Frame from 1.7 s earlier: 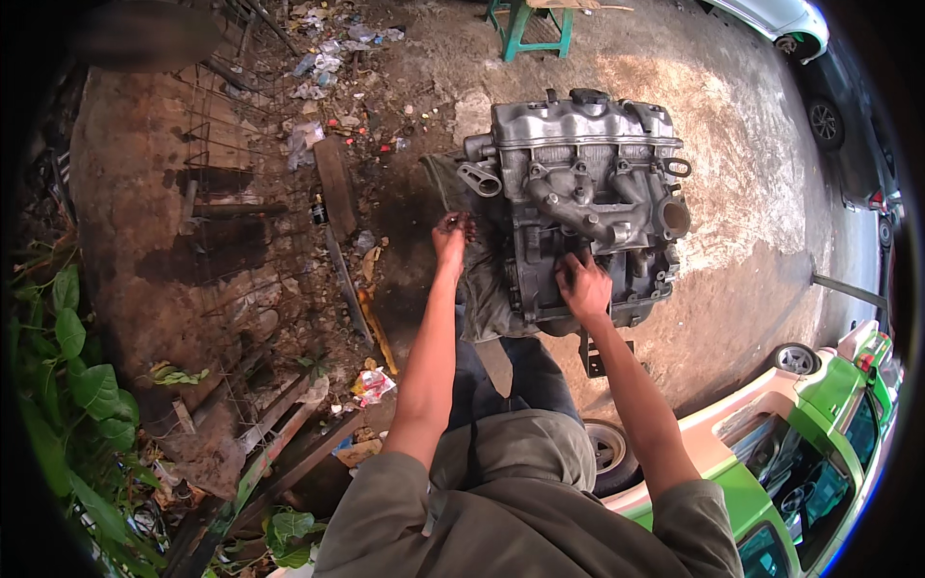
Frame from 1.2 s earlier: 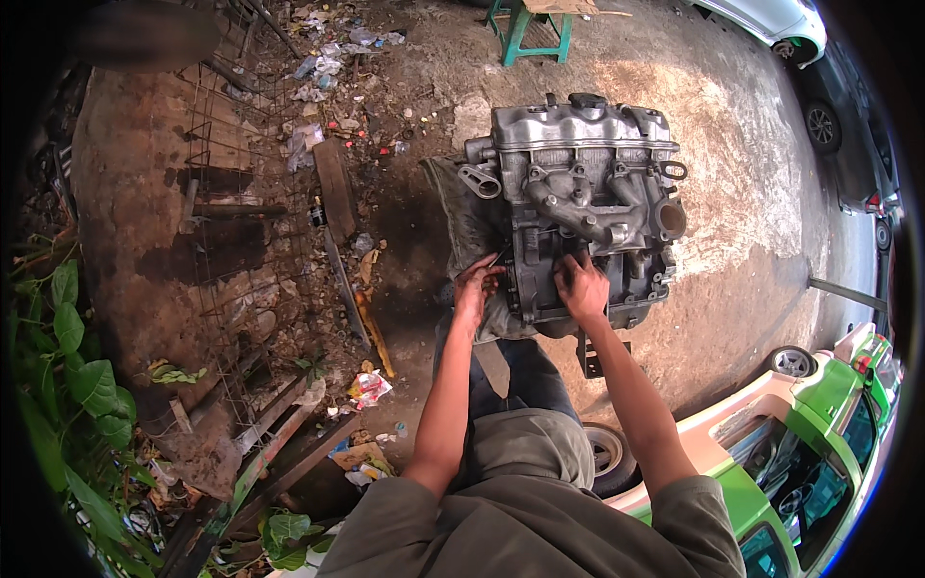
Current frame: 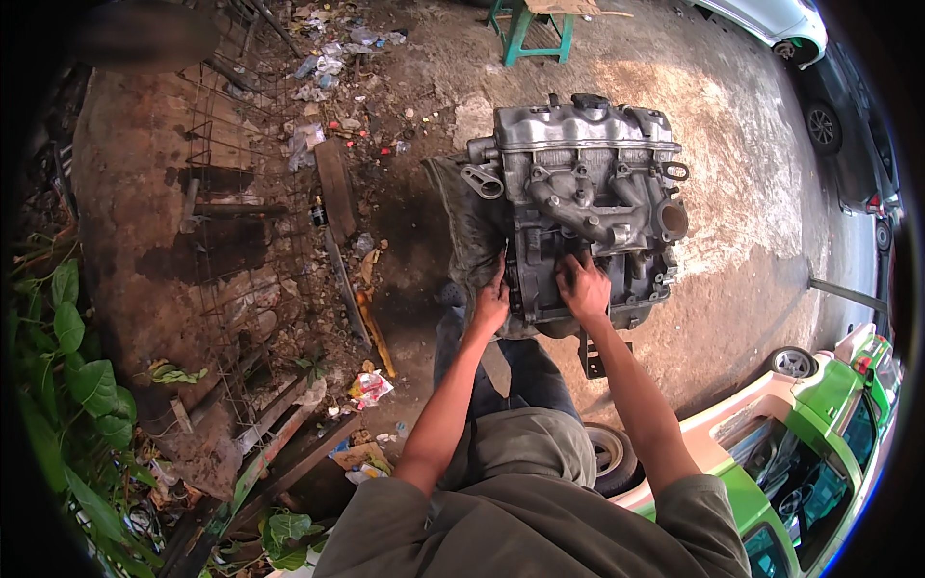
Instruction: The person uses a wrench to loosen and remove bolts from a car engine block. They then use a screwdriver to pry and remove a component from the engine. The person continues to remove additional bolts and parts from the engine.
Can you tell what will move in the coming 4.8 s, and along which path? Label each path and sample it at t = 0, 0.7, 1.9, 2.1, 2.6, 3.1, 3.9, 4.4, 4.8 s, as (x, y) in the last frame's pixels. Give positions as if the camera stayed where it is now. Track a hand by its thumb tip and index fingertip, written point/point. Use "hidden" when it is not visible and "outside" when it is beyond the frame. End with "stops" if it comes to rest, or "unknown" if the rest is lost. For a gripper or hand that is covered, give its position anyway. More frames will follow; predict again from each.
small metal wrench: (503, 260) (480, 210) (498, 257) (499, 258) (497, 258) (449, 216) (498, 268) (496, 258) (502, 258)
left hand: (505, 282)/(501, 250) (486, 205)/(491, 213) (500, 276)/(498, 244) (500, 273)/(500, 243) (503, 255)/(504, 243) (452, 212)/(460, 215) (489, 284)/(493, 274) (494, 272)/(497, 241) (500, 272)/(500, 242)

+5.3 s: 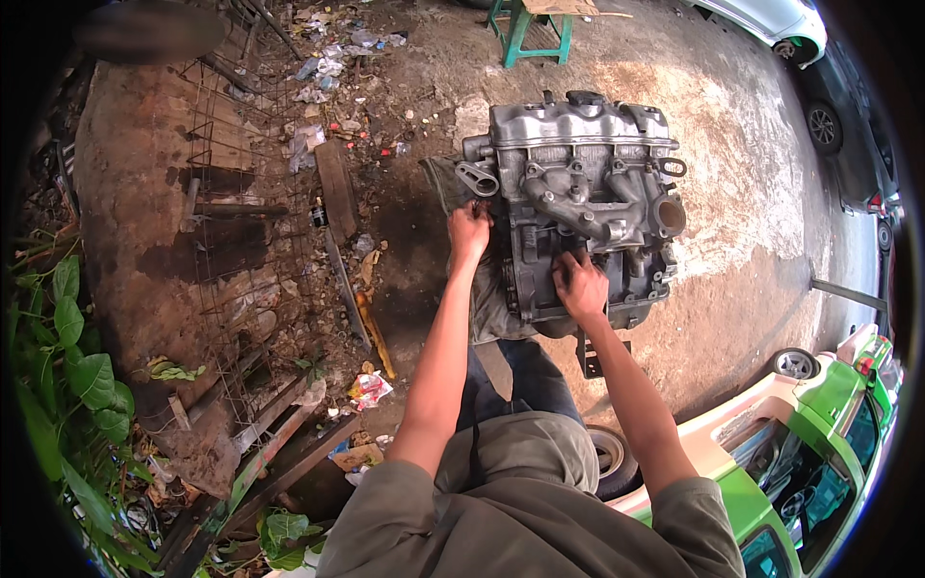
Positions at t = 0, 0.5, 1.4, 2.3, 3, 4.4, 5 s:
small metal wrench: (476, 211) (483, 237) (498, 265) (486, 212) (481, 252) (479, 219) (471, 237)
left hand: (482, 205)/(486, 210) (474, 248)/(476, 245) (497, 280)/(497, 247) (491, 212)/(493, 213) (473, 252)/(477, 251) (489, 224)/(492, 221) (458, 238)/(461, 238)

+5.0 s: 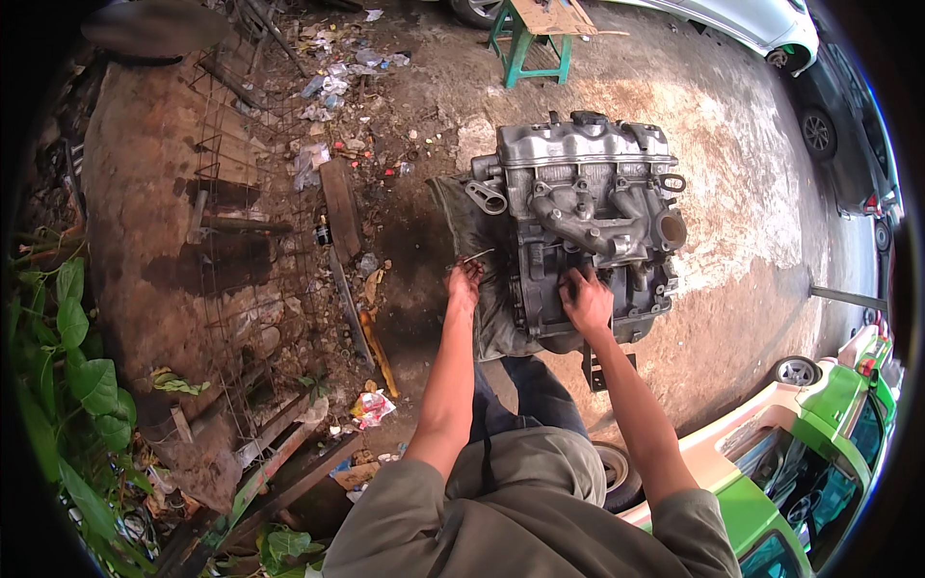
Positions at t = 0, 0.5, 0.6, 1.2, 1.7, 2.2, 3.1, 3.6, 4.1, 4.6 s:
small metal wrench: (476, 256) (499, 271) (501, 274) (507, 276) (500, 270) (479, 252) (496, 272) (504, 275) (482, 229) (472, 246)
left hand: (463, 257)/(467, 257) (500, 287)/(497, 268) (503, 287)/(500, 267) (508, 300)/(504, 266) (505, 260)/(505, 256) (470, 242)/(475, 244) (497, 286)/(495, 266) (504, 288)/(503, 261) (491, 224)/(491, 224) (464, 239)/(468, 245)

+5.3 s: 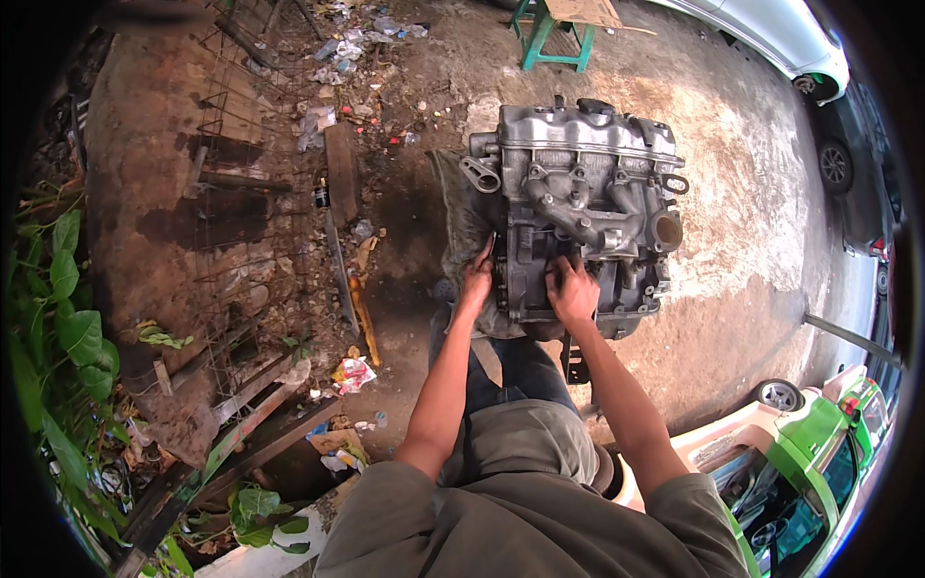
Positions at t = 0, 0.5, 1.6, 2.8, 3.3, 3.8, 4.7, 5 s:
small metal wrench: (490, 250) (495, 253) (485, 238) (487, 247) (482, 263) (492, 283) (496, 234) (496, 232)
left hand: (488, 261)/(487, 235) (494, 263)/(496, 239) (480, 245)/(491, 234) (501, 248)/(500, 242) (498, 260)/(502, 256) (494, 274)/(504, 277) (502, 233)/(498, 216) (501, 226)/(499, 212)
right hand: (551, 274)/(556, 267) (553, 275)/(556, 267) (553, 275)/(557, 267) (554, 275)/(557, 268) (541, 273)/(540, 259) (507, 285)/(506, 273) (518, 255)/(526, 247) (514, 263)/(521, 256)

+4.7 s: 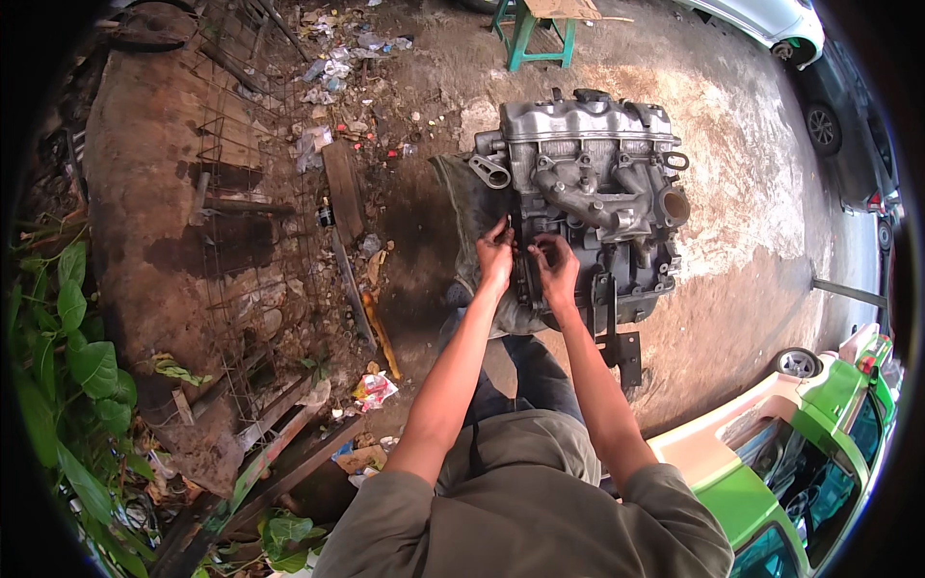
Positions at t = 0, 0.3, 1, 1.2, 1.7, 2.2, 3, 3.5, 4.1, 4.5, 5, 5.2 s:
small metal wrench: (507, 231) (507, 229) (511, 231) (512, 234) (497, 239) (487, 206) (502, 239) (491, 228) (503, 231) (507, 232) (477, 213) (474, 211)
left hand: (513, 229)/(507, 213) (512, 223)/(508, 210) (514, 246)/(508, 212) (515, 246)/(509, 213) (507, 237)/(506, 225) (485, 198)/(488, 203) (499, 253)/(499, 235) (493, 238)/(495, 225) (506, 238)/(500, 217) (511, 244)/(507, 214) (485, 202)/(491, 202) (477, 206)/(482, 203)
right hand: (532, 249)/(539, 240) (529, 258)/(535, 249) (529, 257)/(536, 249) (530, 257)/(536, 249) (528, 258)/(535, 250) (528, 260)/(534, 252) (528, 260)/(534, 252) (528, 259)/(534, 251) (527, 260)/(534, 252) (532, 256)/(539, 246) (563, 224)/(569, 210) (560, 220)/(565, 200)

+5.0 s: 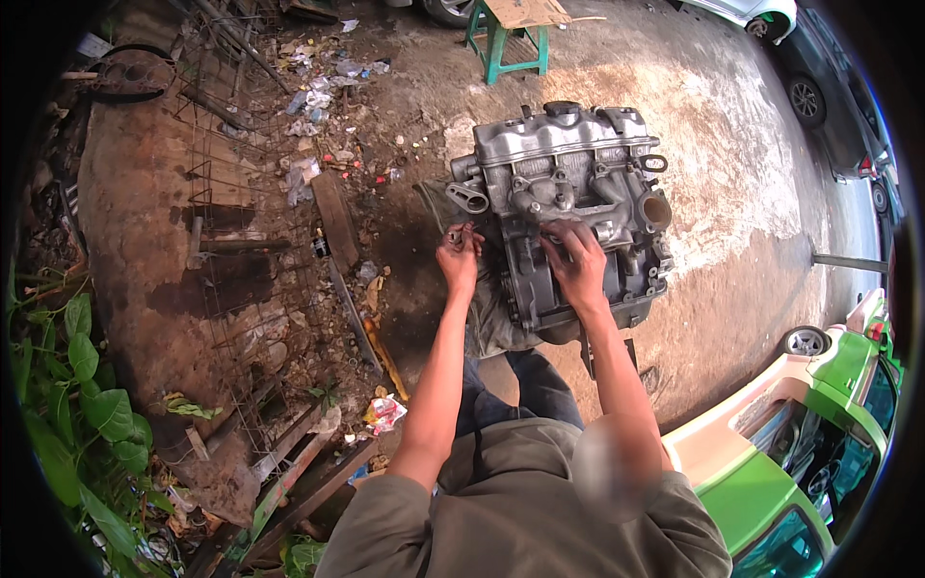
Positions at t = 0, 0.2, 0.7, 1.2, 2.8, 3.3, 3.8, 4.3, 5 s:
small metal wrench: (462, 237) (460, 235) (490, 253) (491, 247) (488, 254) (495, 251) (459, 236) (485, 249) (485, 249)
left hand: (469, 225)/(475, 225) (462, 230)/(467, 226) (489, 265)/(488, 245) (496, 255)/(490, 235) (490, 270)/(487, 237) (498, 268)/(493, 231) (467, 223)/(470, 222) (482, 261)/(486, 243) (493, 248)/(491, 231)

